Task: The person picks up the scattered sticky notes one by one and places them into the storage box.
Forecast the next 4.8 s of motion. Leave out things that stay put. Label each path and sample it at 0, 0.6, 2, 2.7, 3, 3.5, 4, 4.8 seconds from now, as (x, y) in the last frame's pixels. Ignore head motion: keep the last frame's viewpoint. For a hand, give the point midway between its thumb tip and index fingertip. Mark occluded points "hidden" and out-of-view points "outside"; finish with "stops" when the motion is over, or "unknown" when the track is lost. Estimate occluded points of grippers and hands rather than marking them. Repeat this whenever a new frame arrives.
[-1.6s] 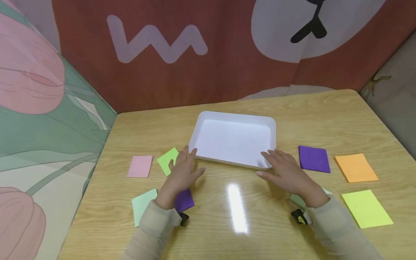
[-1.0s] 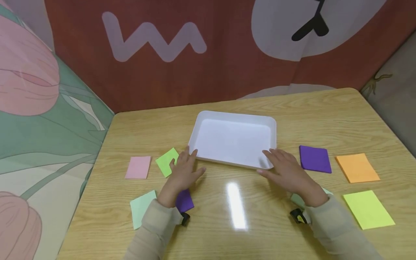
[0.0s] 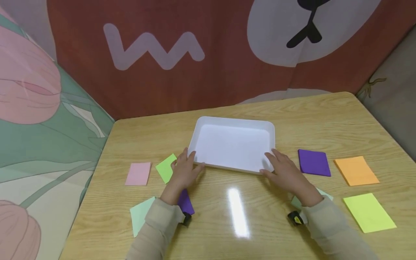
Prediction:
white plastic tray: (233, 145) (233, 145) (234, 146) (234, 149) (234, 149) (234, 151) (234, 152) (234, 154)
left hand: (201, 158) (197, 155) (194, 157) (194, 160) (194, 162) (195, 164) (196, 168) (196, 171)
right hand: (266, 163) (270, 160) (272, 160) (272, 162) (273, 162) (274, 164) (274, 165) (275, 167)

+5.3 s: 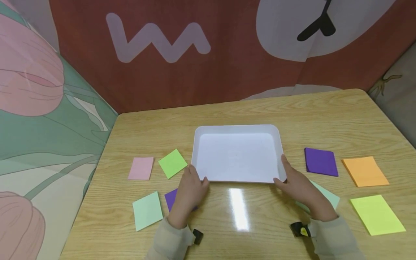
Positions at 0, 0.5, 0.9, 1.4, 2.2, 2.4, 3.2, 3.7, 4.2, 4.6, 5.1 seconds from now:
white plastic tray: (238, 153) (238, 155) (238, 156) (238, 159) (239, 162) (239, 162) (239, 167) stops
left hand: (200, 173) (200, 176) (201, 181) (203, 185) (203, 189) (203, 191) (201, 194) (198, 194) (192, 200) stops
right hand: (280, 166) (281, 167) (282, 167) (282, 169) (285, 172) (285, 173) (286, 177) stops

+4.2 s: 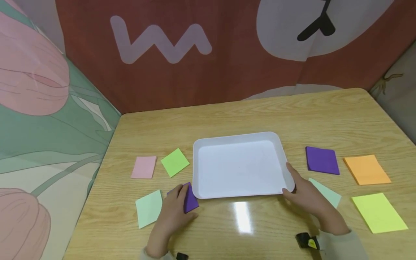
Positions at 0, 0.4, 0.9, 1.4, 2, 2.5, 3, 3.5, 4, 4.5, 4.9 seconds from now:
purple sticky note pad: (186, 199) (186, 199) (186, 199) (184, 193) (176, 189) (182, 183) (198, 176) (209, 176) (212, 177) (215, 177) (216, 177)
left hand: (194, 198) (191, 198) (192, 197) (189, 194) (181, 188) (187, 182) (203, 175) (214, 175) (217, 176) (220, 177) (222, 177)

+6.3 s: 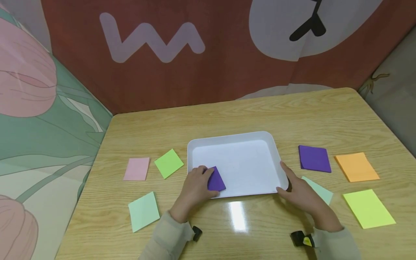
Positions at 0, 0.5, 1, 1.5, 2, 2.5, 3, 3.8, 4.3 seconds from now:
left hand: (218, 181) (218, 181) (217, 180) (211, 182) (202, 183) (188, 187) (173, 191) (157, 197) (155, 200)

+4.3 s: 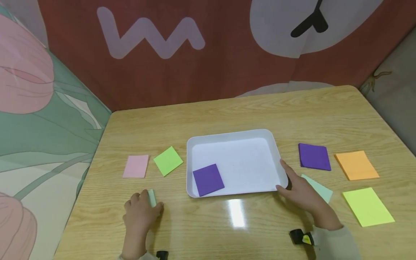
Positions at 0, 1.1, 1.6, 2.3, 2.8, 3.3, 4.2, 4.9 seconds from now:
mint green sticky note pad: (147, 202) (150, 203) (157, 195) (168, 184) (183, 180) (192, 176) (200, 176) (209, 174)
left hand: (154, 198) (154, 202) (161, 192) (173, 181) (187, 178) (196, 176) (204, 177) (214, 176)

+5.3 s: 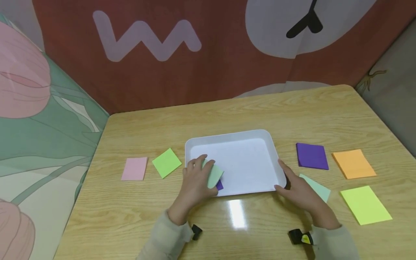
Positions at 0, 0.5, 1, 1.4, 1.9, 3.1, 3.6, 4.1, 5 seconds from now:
left hand: (217, 176) (217, 178) (219, 178) (219, 178) (218, 176) (187, 161) (183, 161) (176, 162) (177, 164)

